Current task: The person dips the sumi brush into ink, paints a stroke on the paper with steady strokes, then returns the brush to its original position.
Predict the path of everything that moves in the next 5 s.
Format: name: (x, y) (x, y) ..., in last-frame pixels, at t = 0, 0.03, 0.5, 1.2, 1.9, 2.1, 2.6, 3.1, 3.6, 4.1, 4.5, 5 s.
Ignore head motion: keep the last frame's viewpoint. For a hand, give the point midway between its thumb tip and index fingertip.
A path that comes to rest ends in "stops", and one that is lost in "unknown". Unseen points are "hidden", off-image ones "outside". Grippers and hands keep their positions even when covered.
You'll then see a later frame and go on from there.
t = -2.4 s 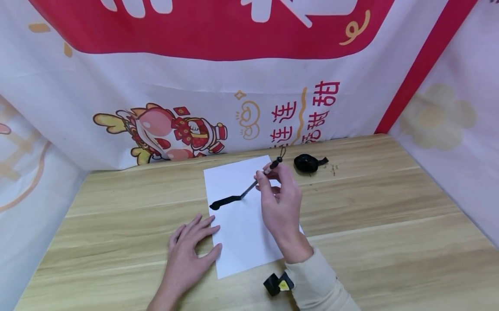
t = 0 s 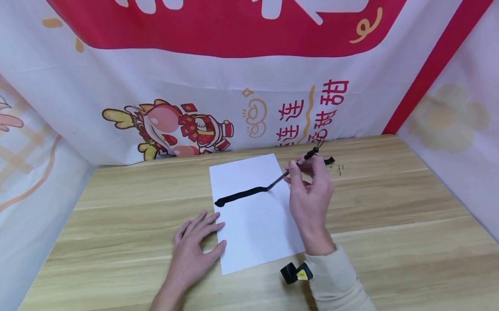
dark-handled sumi brush: (292, 169) (292, 169) (297, 168) (303, 167) (308, 166) (309, 166) (312, 165) (316, 164) (347, 159) (377, 147) (368, 147) (366, 150)
right hand: (290, 161) (290, 161) (296, 160) (302, 158) (307, 156) (307, 156) (310, 156) (314, 155) (351, 147) (381, 133) (370, 136) (364, 146)

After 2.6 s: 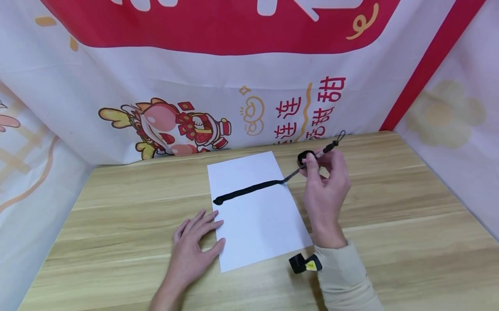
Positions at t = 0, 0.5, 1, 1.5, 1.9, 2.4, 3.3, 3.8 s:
dark-handled sumi brush: (310, 162) (313, 162) (344, 156) (374, 143) (365, 144) (363, 147) (342, 186) (337, 189)
right hand: (307, 153) (311, 152) (348, 144) (377, 130) (366, 132) (360, 143) (341, 176) (334, 186)

